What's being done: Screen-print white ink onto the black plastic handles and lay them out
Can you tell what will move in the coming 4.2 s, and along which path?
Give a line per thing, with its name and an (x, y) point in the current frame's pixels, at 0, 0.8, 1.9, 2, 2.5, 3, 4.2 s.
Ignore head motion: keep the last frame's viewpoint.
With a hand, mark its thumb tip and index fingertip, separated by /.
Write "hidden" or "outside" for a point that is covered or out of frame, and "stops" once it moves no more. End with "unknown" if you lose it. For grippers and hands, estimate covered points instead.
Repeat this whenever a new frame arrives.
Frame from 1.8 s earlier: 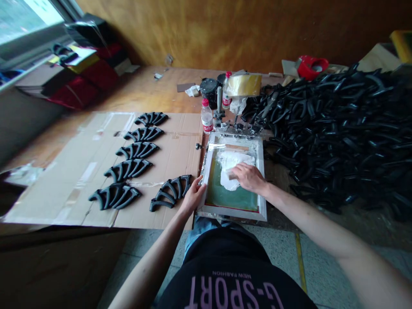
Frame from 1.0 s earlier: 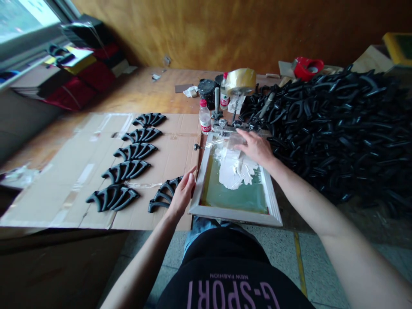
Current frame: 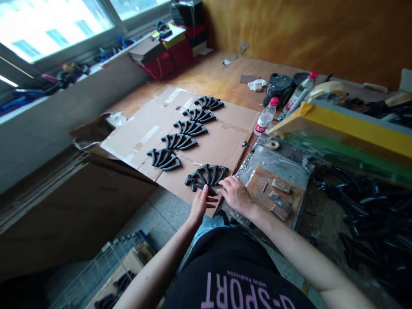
bunch of black plastic handles: (207, 175) (203, 164) (204, 162) (205, 162) (223, 126) (234, 110) (235, 111)
black plastic handle: (205, 188) (186, 173) stops
left hand: (208, 185)/(212, 192) (195, 172)/(195, 182) (215, 172)/(212, 164) (215, 172)/(211, 164) (227, 139)/(226, 132) (238, 119)/(237, 115) (209, 167)/(206, 160)
right hand: (219, 189)/(220, 186) (216, 169)/(218, 165) (216, 166)/(216, 164) (216, 166)/(216, 164) (227, 140)/(232, 133) (223, 154)/(225, 144) (216, 160)/(215, 158)

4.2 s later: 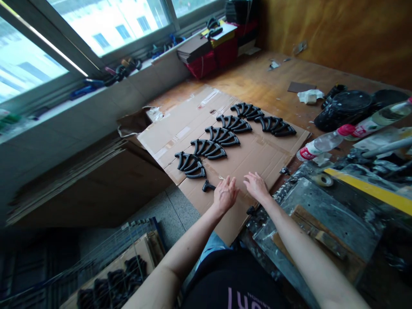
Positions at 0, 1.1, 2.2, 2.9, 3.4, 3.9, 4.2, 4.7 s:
aluminium screen-printing frame with green mesh: (373, 185) (373, 185) (373, 185) (373, 185) (373, 185) (373, 185) outside (314, 240)
small ink squeegee: outside outside outside outside outside outside outside (362, 226)
black plastic handle: (208, 185) (206, 186) (247, 179) stops
black plastic handle: hidden hidden outside outside (342, 255) (351, 278) (362, 285) hidden
left hand: (236, 189)/(234, 178) (222, 182)/(223, 183) (250, 193)/(249, 190) (236, 198)/(231, 184) (231, 207)/(236, 197) (264, 201)/(264, 189) (409, 212)/(405, 204) (287, 231)/(279, 208)
right hand: (245, 181)/(243, 178) (226, 185)/(228, 185) outside outside (333, 250)/(324, 236) (318, 255)/(316, 238) (307, 271)/(305, 253) (375, 246)/(393, 235)

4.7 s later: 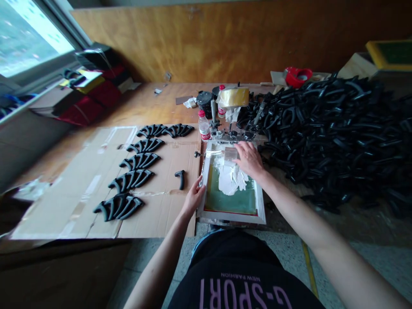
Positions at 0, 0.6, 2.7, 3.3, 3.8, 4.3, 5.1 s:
aluminium screen-printing frame with green mesh: (232, 180) (232, 180) (258, 140) (245, 157) (232, 180) (231, 179) (243, 135)
small ink squeegee: (231, 154) (230, 182) (234, 122) (234, 122) (230, 166) (234, 189) (237, 121)
black plastic handle: hidden hidden (270, 169) (236, 180) hidden hidden (235, 180)
left hand: (206, 186)/(202, 178) (205, 187)/(204, 181) (186, 186)/(180, 185) (181, 143)/(200, 147) (207, 187)/(203, 179) (206, 187)/(203, 180) (209, 159)/(215, 162)
right hand: (234, 159)/(235, 149) (234, 183)/(232, 186) (267, 176)/(269, 171) (247, 174)/(248, 176) (230, 170)/(228, 170) (234, 189)/(232, 192) (237, 183)/(240, 182)

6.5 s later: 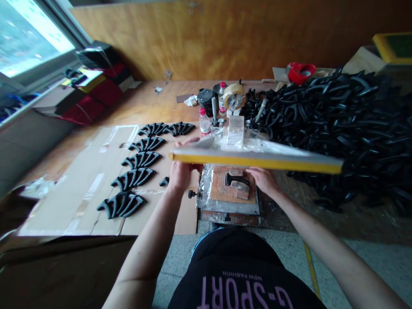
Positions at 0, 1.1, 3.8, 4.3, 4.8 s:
aluminium screen-printing frame with green mesh: (245, 152) (232, 177) (251, 129) stops
small ink squeegee: (236, 130) (233, 189) (234, 125) stops
black plastic handle: (237, 180) hidden hidden hidden (215, 186)
small white wiping rag: hidden hidden hidden (236, 122) (269, 134)
left hand: (178, 143)/(201, 145) (206, 186)/(204, 181) unknown
right hand: (254, 171)/(249, 170) (237, 189)/(233, 191) unknown

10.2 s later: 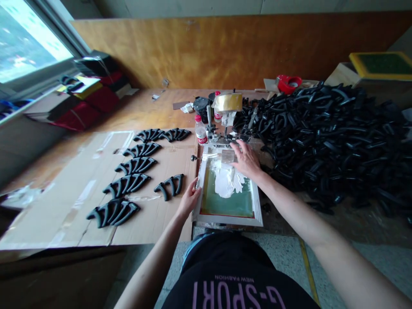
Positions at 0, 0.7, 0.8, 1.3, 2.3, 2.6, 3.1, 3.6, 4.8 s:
aluminium screen-printing frame with green mesh: (229, 183) (227, 182) (227, 183) (242, 147) (251, 135) (251, 135) (229, 182) (225, 182) (245, 138)
small ink squeegee: (228, 156) (227, 186) (228, 187) (224, 126) (224, 126) (224, 126) (224, 126) (225, 189) (229, 125)
black plastic handle: hidden hidden hidden (230, 183) (155, 192) stops
black plastic handle: hidden hidden hidden hidden (258, 170) (227, 184) hidden hidden (229, 183)
left hand: (202, 187)/(198, 180) (202, 188)/(200, 183) (202, 187)/(200, 182) (179, 140)/(196, 143) (169, 190)/(167, 199) (178, 156)/(184, 163) (197, 186)/(197, 179) (201, 191)/(200, 184) (195, 155)/(206, 157)
right hand: (233, 161)/(232, 148) (232, 188)/(229, 191) (230, 189)/(228, 190) (255, 152)/(256, 154) (257, 175)/(258, 167) (233, 187)/(227, 183) (253, 158)/(254, 148) (235, 191)/(233, 195) (234, 185)/(237, 185)

